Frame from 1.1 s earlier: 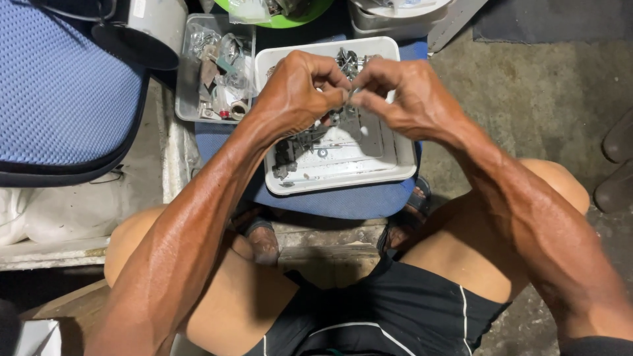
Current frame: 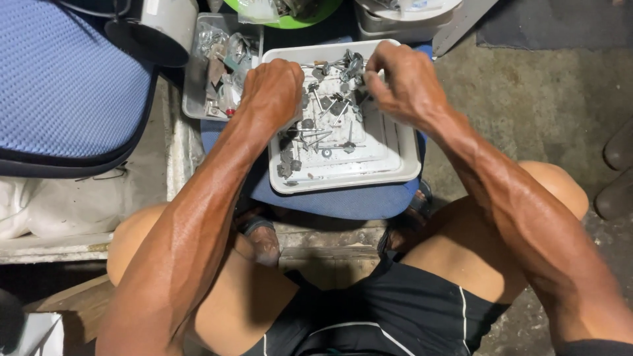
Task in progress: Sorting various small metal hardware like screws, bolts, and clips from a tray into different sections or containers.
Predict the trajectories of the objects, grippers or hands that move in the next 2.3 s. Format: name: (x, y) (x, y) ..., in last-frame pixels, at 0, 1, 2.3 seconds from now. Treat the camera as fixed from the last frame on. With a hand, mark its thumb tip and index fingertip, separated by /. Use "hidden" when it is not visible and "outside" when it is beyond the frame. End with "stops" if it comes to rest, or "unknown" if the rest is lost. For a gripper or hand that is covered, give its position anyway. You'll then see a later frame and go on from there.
small shiny metal fastener: hidden (370, 69) (381, 62)
left hand: (274, 85)/(291, 101) (289, 99)/(307, 94) (325, 77)/(326, 68)
right hand: (376, 73)/(374, 77) (363, 76)/(363, 66) (375, 62)/(376, 58)

